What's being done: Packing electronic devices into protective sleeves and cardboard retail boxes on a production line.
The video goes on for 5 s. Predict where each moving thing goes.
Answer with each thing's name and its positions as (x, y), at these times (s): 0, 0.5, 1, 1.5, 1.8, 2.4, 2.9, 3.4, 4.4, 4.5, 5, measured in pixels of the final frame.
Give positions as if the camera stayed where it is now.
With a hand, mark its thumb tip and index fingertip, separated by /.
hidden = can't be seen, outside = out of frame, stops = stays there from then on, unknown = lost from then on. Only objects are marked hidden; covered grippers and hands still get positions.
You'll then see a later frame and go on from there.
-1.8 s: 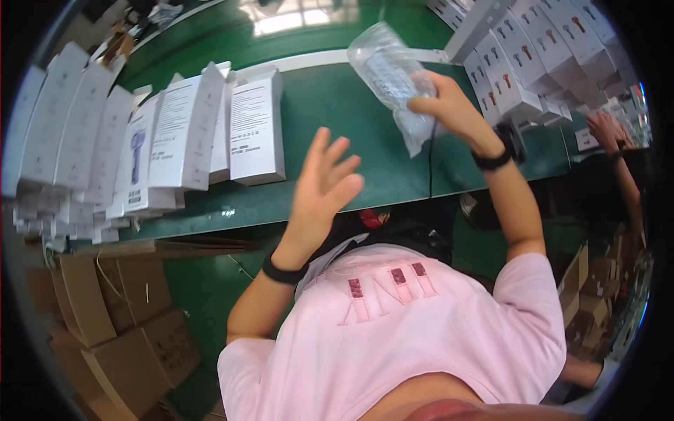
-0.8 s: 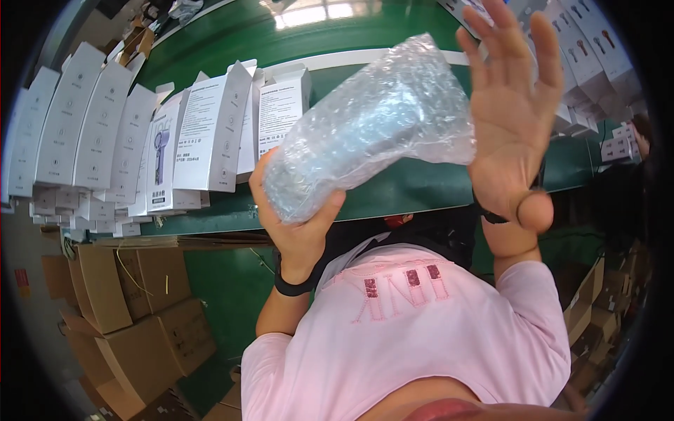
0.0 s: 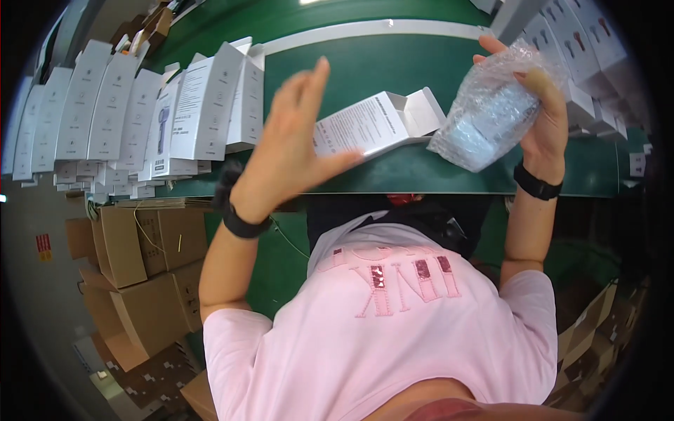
bubble-wrapped blue handheld fan: (495, 111) (462, 146) (495, 125) (476, 40) (323, 102) (288, 110) hidden hidden hidden hidden hidden
white retail fan box: (366, 126) (357, 143) outside (375, 136) (370, 152) (299, 120) (313, 140) (318, 127) (322, 115) (322, 116) (369, 119)
small clear accessory bag: hidden hidden (408, 79) (401, 77) (398, 76) (391, 74) (263, 91) (301, 109) hidden hidden hidden
left hand: (351, 147)/(333, 69) (381, 83)/(377, 99) (410, 63)/(378, 32) (335, 60)/(357, 54) (292, 95)/(324, 68) (222, 114)/(243, 70) (236, 122)/(245, 77) (252, 112)/(248, 67) (305, 156)/(259, 97) (304, 157)/(257, 98) (338, 150)/(312, 65)
right hand: (524, 72)/(498, 41) (490, 100)/(480, 95) (535, 91)/(522, 66) unknown

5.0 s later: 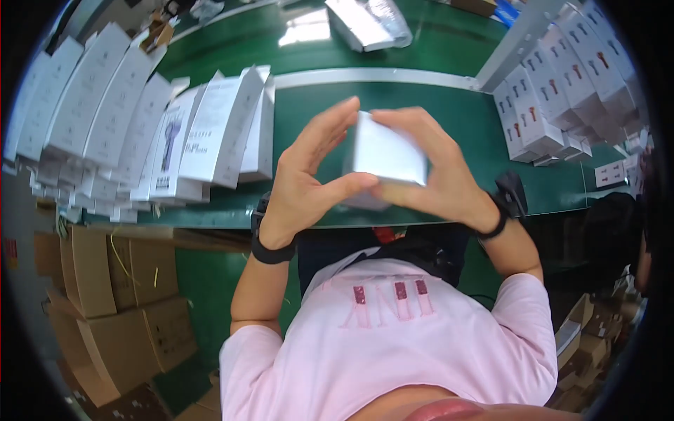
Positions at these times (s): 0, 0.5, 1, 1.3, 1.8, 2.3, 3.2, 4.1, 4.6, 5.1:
white retail fan box: (385, 158) (593, 208) (585, 166) (585, 166) (585, 166) (585, 166) hidden hidden hidden hidden
white retail fan box: (358, 25) (338, 16) (326, 71) (291, 143) (320, 142) (320, 142) (320, 142) (305, 164) (307, 156) (209, 136)
bubble-wrapped blue handheld fan: (392, 21) (392, 21) (392, 21) (392, 21) (354, 15) (449, 134) (423, 198) outside outside hidden
left hand: (374, 184)/(350, 104) (352, 44)/(341, 21) (310, 19)/(297, 12) (282, 91)/(280, 83) (321, 58)/outside (408, 198)/(404, 139) (416, 229)/(420, 190) (330, 225)/(293, 201) (340, 217)/(276, 194) (228, 238)/(143, 224)
right hand: (383, 191)/(380, 118) (608, 206)/(622, 216) (614, 198)/(626, 211) (369, 33)/outside (372, 7)/outside (477, 182)/(515, 107) (469, 238)/(425, 142) outside outside outside

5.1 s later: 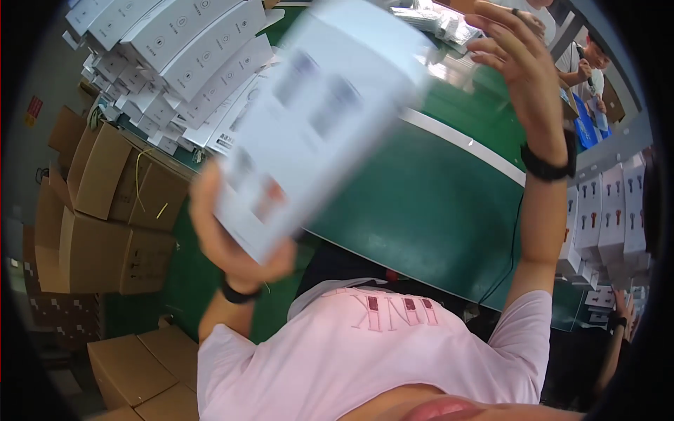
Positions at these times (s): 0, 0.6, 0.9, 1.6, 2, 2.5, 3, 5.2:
white retail fan box: (316, 126) (252, 104) (395, 188) (375, 194) (375, 208) (376, 219) (361, 183) (350, 177)
left hand: (283, 225)/(205, 168) (160, 159)/(194, 122) (332, 198)/(345, 181) (326, 191)/(345, 193) (322, 217)/(323, 197) (351, 248)/(350, 189) (347, 214)/(344, 173) (403, 273)/(414, 249)
right hand: (499, 28)/(482, 9) (589, 347)/(586, 341) (585, 363)/(580, 362) (572, 374)/(557, 382) (446, 177)/(435, 179) (398, 226)/(373, 208) (406, 170)/(393, 163) unknown

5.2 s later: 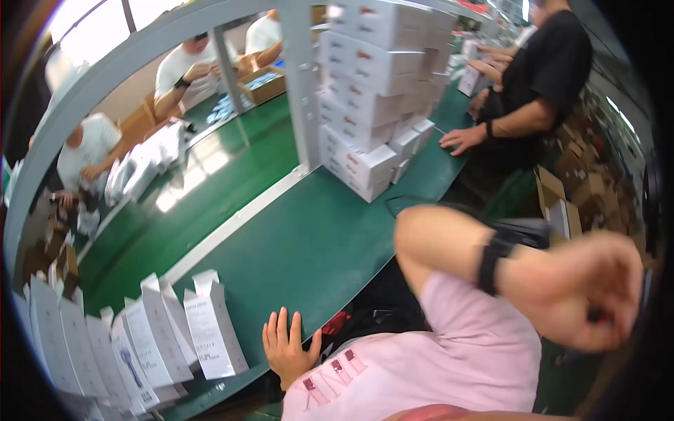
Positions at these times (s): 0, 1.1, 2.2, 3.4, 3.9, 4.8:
bubble-wrapped blue handheld fan: hidden hidden (263, 214) hidden (256, 256) (259, 192)
white retail fan box: hidden hidden (289, 115) (213, 255) (140, 362) (244, 319)
left hand: (317, 331)/(296, 316) (320, 330)/(296, 319) (321, 332)/(300, 320) (260, 296)/(159, 288) (206, 402)/(165, 380) (230, 285)/(239, 303)

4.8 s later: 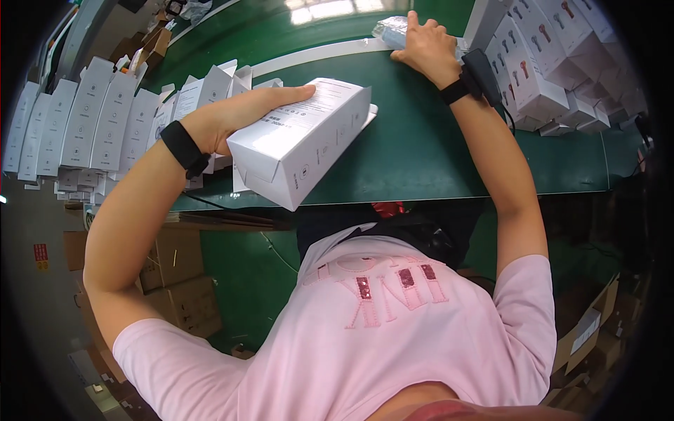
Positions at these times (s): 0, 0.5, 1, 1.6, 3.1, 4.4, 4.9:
white retail fan box: (263, 148) (263, 148) (263, 148) (263, 148) (323, 145) (312, 131) (304, 128)
bubble-wrapped blue handheld fan: (405, 36) (420, 53) (334, 88) (384, 74) (335, 94) hidden hidden
white retail fan box: (302, 139) (249, 135) stops
small clear accessory bag: hidden hidden hidden hidden (374, 59) (342, 131) hidden
left hand: (312, 95)/(311, 122) (381, 175)/(329, 83) (346, 179)/(334, 115) (322, 86)/(327, 64) (294, 61)/(319, 74) (299, 112)/(290, 75) (324, 115)/(295, 75)
right hand: (403, 48)/(417, 19) (425, 59)/(413, 25) (385, 70)/(358, 17) outside (376, 57)/(387, 25) (379, 146)/(340, 127) (362, 121)/(371, 116)

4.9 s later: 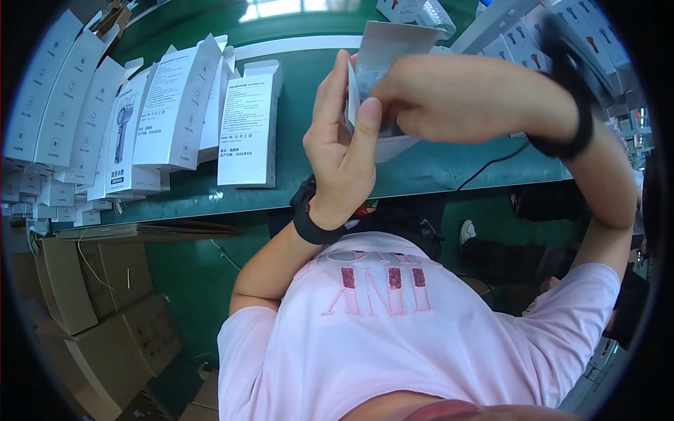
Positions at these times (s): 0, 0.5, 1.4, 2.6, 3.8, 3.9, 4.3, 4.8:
white retail fan box: (388, 116) (401, 111) (396, 111) (437, 120) (555, 133) (555, 133) (555, 133) hidden
white retail fan box: (400, 8) (400, 8) (400, 8) (400, 8) (359, 117) (335, 101) (262, 24) (238, 98)
bubble-wrapped blue handheld fan: (435, 18) (435, 18) (435, 18) (435, 18) (435, 18) (435, 18) outside (481, 54)
left hand: (374, 105)/(342, 55) (393, 150)/(391, 100) (386, 151)/(348, 77) (376, 2)/outside (352, 92)/(328, 97) (324, 61)/(322, 83) (249, 5)/(232, 16) (206, 52)/(190, 14)
right hand: (411, 116)/(410, 113) (441, 96)/(441, 38) (415, 135)/(388, 119) (436, 155)/(453, 97) (347, 8)/outside (318, 8)/outside outside/(377, 5) (466, 69)/(453, 48)

